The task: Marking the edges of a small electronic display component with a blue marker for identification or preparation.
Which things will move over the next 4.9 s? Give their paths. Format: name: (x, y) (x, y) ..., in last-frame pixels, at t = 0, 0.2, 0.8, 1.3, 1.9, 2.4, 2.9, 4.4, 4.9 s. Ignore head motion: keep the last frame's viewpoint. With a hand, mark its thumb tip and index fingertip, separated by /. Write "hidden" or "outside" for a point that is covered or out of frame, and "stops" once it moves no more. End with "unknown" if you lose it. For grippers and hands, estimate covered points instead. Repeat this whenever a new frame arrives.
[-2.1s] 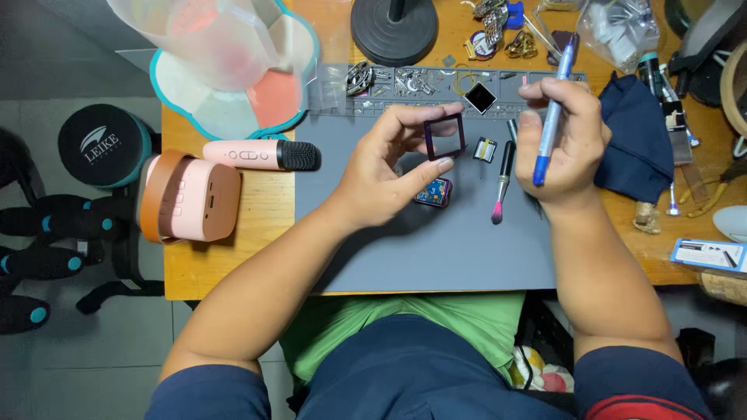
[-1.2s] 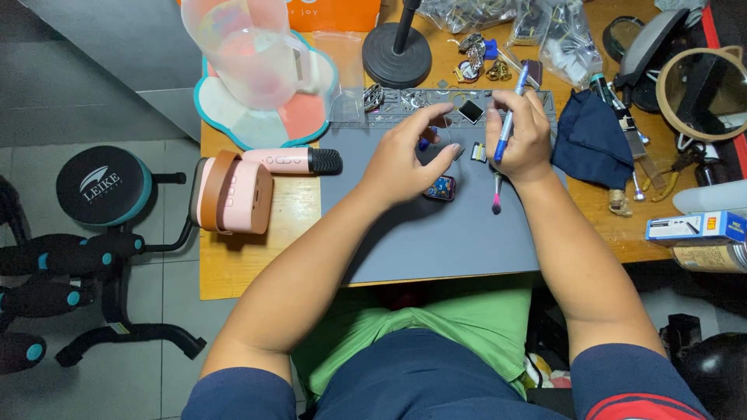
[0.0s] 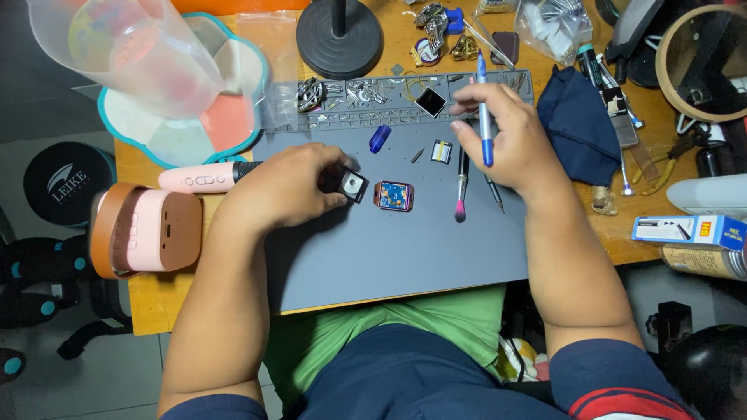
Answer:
blue and silver marker: (484, 111) (441, 134) (412, 144) (471, 145) (493, 163) (475, 176) (472, 191) hidden (506, 133)
blue marker cap: (379, 139) (379, 139) (387, 146) (392, 144) (392, 142) (413, 170) (410, 170) hidden (512, 101)
small black square display: (431, 102) (431, 102) (431, 102) (431, 102) (431, 102) (431, 102) (431, 102) (440, 97) (402, 188)
left hand: (342, 204)/(346, 175) (340, 204)/(342, 170) (370, 166)/(370, 131) (383, 150)/(392, 127) (382, 149)/(391, 124) (398, 165)/(408, 174) (395, 176)/(403, 178) (401, 183)/(402, 158) (412, 201)/(418, 153)
right hand: (455, 122)/(456, 99) (420, 149)/(418, 121) (395, 148)/(390, 141) (431, 157)/(447, 122) (501, 147)/(467, 148) (446, 178)/(436, 170) (447, 197)/(434, 179) (443, 111)/(449, 73) (421, 193)/(423, 138)

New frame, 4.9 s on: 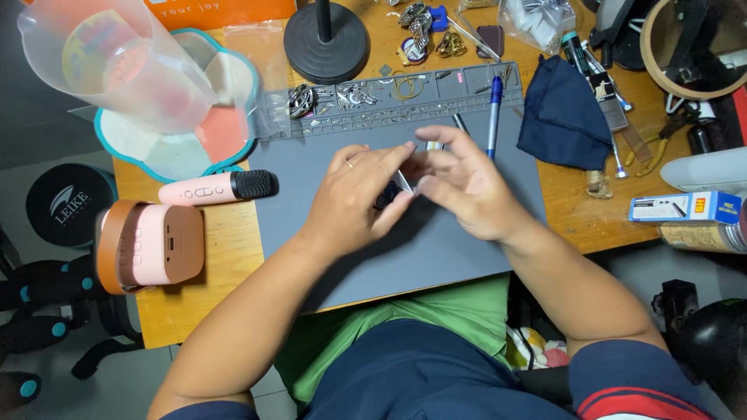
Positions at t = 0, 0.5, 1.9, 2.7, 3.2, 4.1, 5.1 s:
small black square display: (403, 181) (400, 172) (428, 149) (438, 154) hidden hidden (401, 149)
navy cleaning cloth: (563, 115) (569, 97) (422, 145) (394, 176) (409, 167) (410, 165) (417, 156)
left hand: (413, 192)/(414, 146) (403, 184)/(406, 138) (392, 185)/(408, 148) (367, 163)/(375, 166) (393, 165)/(394, 155) (392, 153)/(398, 152) (393, 162)/(389, 140)
right hand: (422, 185)/(419, 131) (540, 130)/(544, 119) (421, 146)/(414, 159) (425, 152)/(429, 168) (411, 148)/(412, 156) (409, 153)/(413, 151) (418, 150)/(425, 141)

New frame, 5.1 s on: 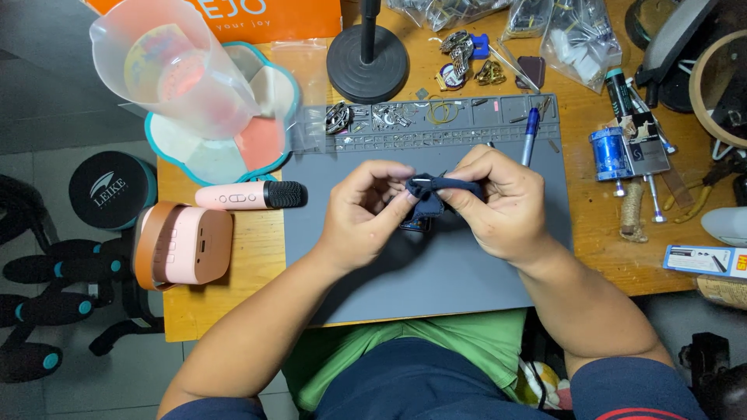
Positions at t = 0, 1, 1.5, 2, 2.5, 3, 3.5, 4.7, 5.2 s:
small black square display: (421, 182) (427, 190) (414, 195) (424, 191) (422, 196) (421, 201) (419, 206) (418, 210) (415, 204)
navy cleaning cloth: (437, 196) (434, 200) (424, 213) (435, 208) (439, 216) (429, 219) (429, 214) stops
left hand: (412, 195)/(410, 174) (421, 198)/(418, 194) (417, 192)/(416, 195) (417, 196)/(428, 193) (423, 207)/(424, 201) (420, 206)/(416, 204) (423, 209)/(413, 209) (413, 199)/(426, 193) (412, 201)/(419, 192)
right hand: (438, 188)/(445, 180) (428, 194)/(437, 202) (433, 195)/(430, 193) (443, 194)/(438, 192) (452, 184)/(442, 186) (441, 199)/(432, 200) (436, 201)/(431, 214) (433, 193)/(431, 202) (431, 199)/(444, 202)

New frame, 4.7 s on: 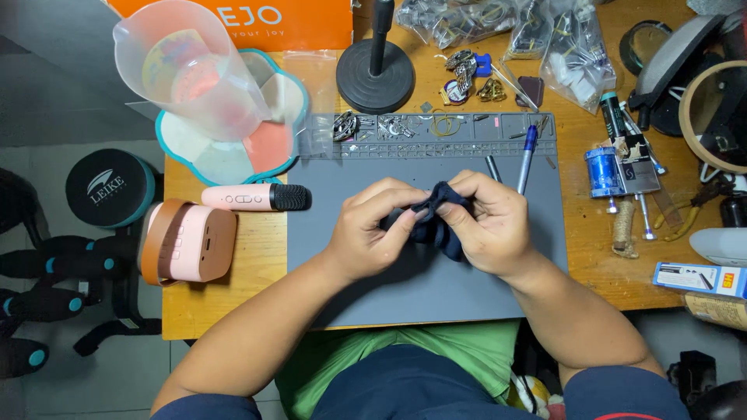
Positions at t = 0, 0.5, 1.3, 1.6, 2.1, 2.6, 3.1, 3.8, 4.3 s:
small black square display: (421, 213) (418, 209) hidden hidden hidden (433, 184) (448, 212) (438, 213) (433, 211)
navy cleaning cloth: (437, 220) (437, 217) (437, 217) (440, 215) (438, 208) (436, 201) (453, 220) (461, 235) (451, 209)
left hand: (417, 204)/(429, 198) (417, 205)/(423, 197) (405, 200)/(421, 193) (400, 198)/(418, 194) (392, 197)/(408, 191) (413, 203)/(425, 189) (425, 210)/(425, 194) (442, 241)/(438, 196) (444, 242)/(432, 196)
right hand: (436, 198)/(434, 207) (435, 204)/(447, 207) (447, 190)/(451, 213) (450, 176)/(453, 200) (437, 176)/(439, 190) (432, 185)/(434, 185) (464, 172)/(461, 208) (443, 190)/(453, 208) (440, 190)/(442, 204)

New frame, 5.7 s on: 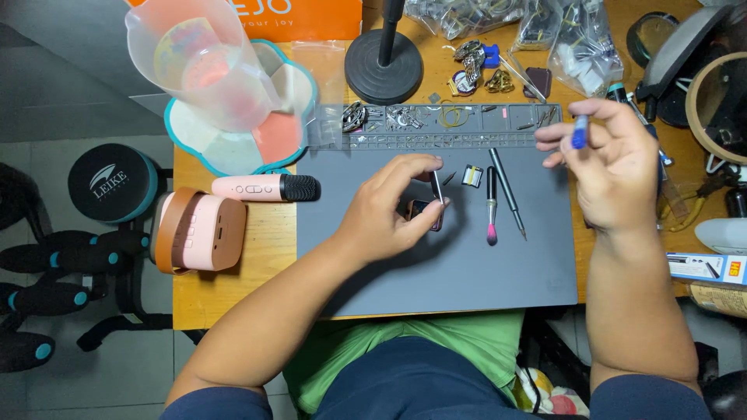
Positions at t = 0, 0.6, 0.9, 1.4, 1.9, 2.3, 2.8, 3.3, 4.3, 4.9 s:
blue and silver marker: (580, 131) (497, 117) (476, 125) (483, 122) (555, 162) (541, 205) (529, 218) (527, 226) stops
blue marker cap: hidden (487, 165) (479, 164) (466, 161) (452, 159) stops
small black square display: (437, 187) (434, 191) (436, 186) (421, 164) (434, 188) (440, 194) (438, 203) stops
left hand: (440, 201)/(440, 165) (438, 206)/(437, 170) (441, 206)/(437, 163) (426, 187)/(424, 142) (433, 204)/(434, 164) (437, 205)/(443, 170) (434, 215)/(436, 180) stops
right hand: (566, 138)/(571, 108) (492, 129)/(480, 113) (481, 135)/(463, 128) (484, 132)/(470, 123) (556, 159)/(548, 147) (513, 197)/(514, 188) (483, 210)/(503, 194) (480, 213)/(495, 203) (475, 221)/(488, 209) (481, 218)/(490, 203)

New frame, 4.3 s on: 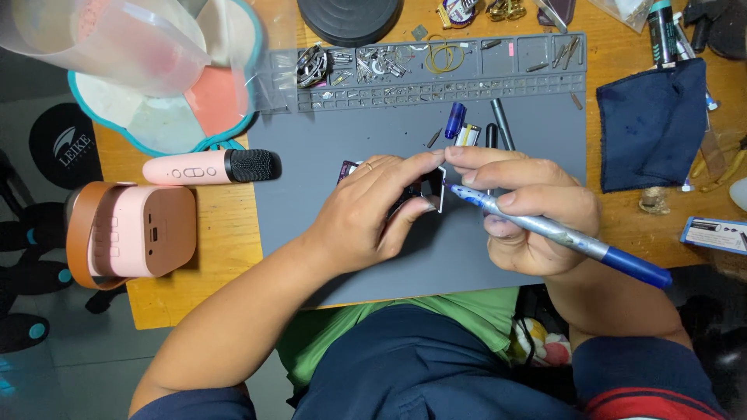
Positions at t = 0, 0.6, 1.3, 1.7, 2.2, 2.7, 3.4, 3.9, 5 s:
right hand: (486, 220)/(505, 204) (494, 219)/(510, 197) (494, 217)/(509, 198) (496, 215)/(518, 194) (494, 217)/(511, 199) (490, 218)/(508, 201) stops

